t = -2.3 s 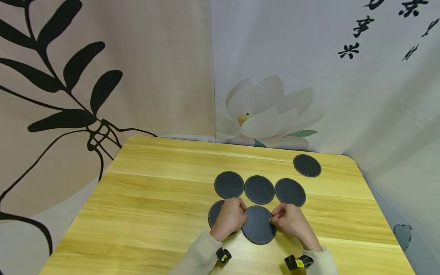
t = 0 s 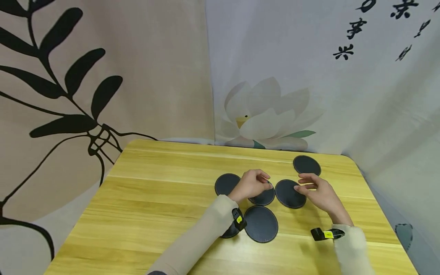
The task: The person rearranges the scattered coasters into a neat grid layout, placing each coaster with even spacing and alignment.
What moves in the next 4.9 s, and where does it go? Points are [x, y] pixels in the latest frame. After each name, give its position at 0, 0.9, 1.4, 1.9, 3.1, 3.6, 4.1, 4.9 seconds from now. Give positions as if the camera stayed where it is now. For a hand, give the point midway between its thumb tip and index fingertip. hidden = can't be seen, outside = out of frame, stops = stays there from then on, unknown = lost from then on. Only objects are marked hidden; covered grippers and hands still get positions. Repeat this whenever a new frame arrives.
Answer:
round black coaster: [307, 167] [307, 167] [307, 167] [307, 167] [300, 168] [299, 168] [297, 168] [295, 172]
left hand: [267, 182] [275, 168] [282, 163] [283, 161] [283, 163] [283, 164] [281, 163] [277, 166]
right hand: [291, 180] [307, 166] [314, 160] [315, 160] [306, 164] [305, 165] [305, 165] [303, 168]

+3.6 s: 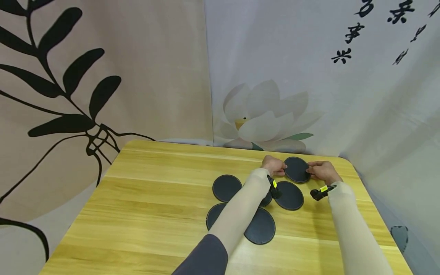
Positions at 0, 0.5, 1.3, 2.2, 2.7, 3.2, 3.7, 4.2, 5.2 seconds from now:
round black coaster: [297, 170] [295, 170] [293, 173] [291, 181] [287, 190] [285, 201] [286, 213] [290, 225] [293, 230]
left hand: [281, 165] [279, 165] [275, 168] [273, 173] [269, 184] [265, 197] [266, 208] [268, 219] [265, 224]
right hand: [303, 167] [303, 167] [301, 170] [301, 177] [298, 186] [296, 197] [297, 207] [300, 219] [302, 225]

